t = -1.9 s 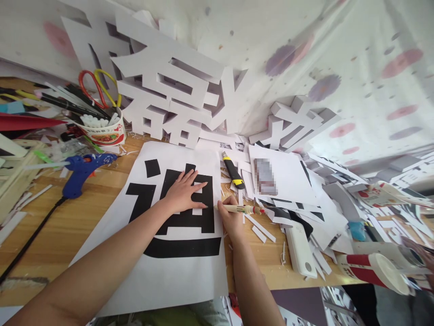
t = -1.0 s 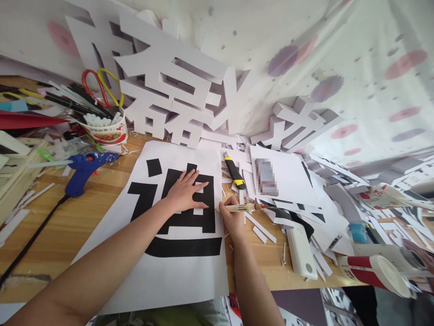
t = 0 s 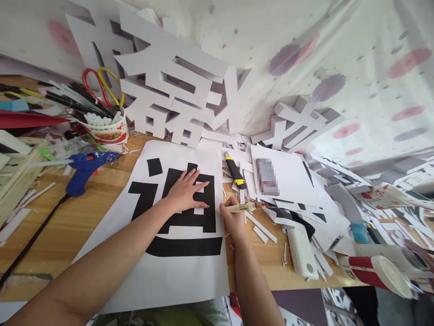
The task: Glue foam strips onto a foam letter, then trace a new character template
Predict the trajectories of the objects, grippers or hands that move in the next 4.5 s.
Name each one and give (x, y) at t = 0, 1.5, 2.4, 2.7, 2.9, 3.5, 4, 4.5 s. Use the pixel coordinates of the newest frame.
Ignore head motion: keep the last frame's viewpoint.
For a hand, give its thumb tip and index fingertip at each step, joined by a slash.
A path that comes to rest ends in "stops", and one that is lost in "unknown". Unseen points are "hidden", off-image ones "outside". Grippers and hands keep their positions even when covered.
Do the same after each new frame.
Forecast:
cream multicolor ballpoint pen: (240, 207) (239, 207) (244, 219) stops
right hand: (222, 204)/(228, 211) (222, 205)/(227, 211) (223, 208)/(229, 216) (223, 207)/(229, 216) (223, 208)/(229, 217) (223, 209)/(228, 218) stops

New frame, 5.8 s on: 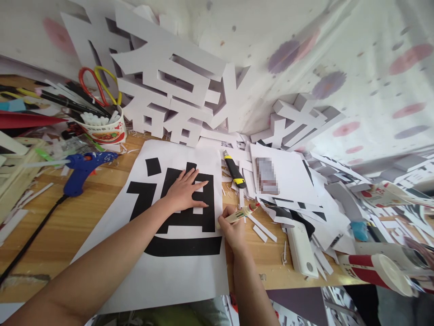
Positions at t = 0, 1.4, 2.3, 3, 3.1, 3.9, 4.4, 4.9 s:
cream multicolor ballpoint pen: (238, 215) (235, 216) (234, 217) (233, 219) (232, 220) (233, 220) (235, 218) (240, 186)
right hand: (221, 218)/(226, 222) (221, 223)/(225, 226) (219, 222)/(223, 226) (215, 222)/(221, 227) (215, 221)/(221, 227) (213, 222)/(220, 227) (215, 213)/(220, 221) (221, 179)/(225, 182)

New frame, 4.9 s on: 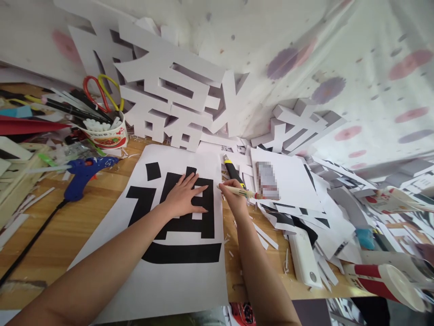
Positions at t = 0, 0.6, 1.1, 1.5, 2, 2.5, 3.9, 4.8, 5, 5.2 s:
cream multicolor ballpoint pen: (239, 191) (233, 181) (232, 180) (232, 180) (234, 181) (233, 174) (217, 173) (220, 174) (223, 174) (225, 174)
right hand: (221, 184)/(225, 187) (219, 176)/(224, 181) (219, 176)/(224, 181) (219, 176)/(224, 181) (220, 177)/(224, 181) (216, 167)/(221, 174) (202, 171)/(206, 176) (205, 170)/(209, 175) (210, 167)/(214, 174) (211, 169)/(216, 176)

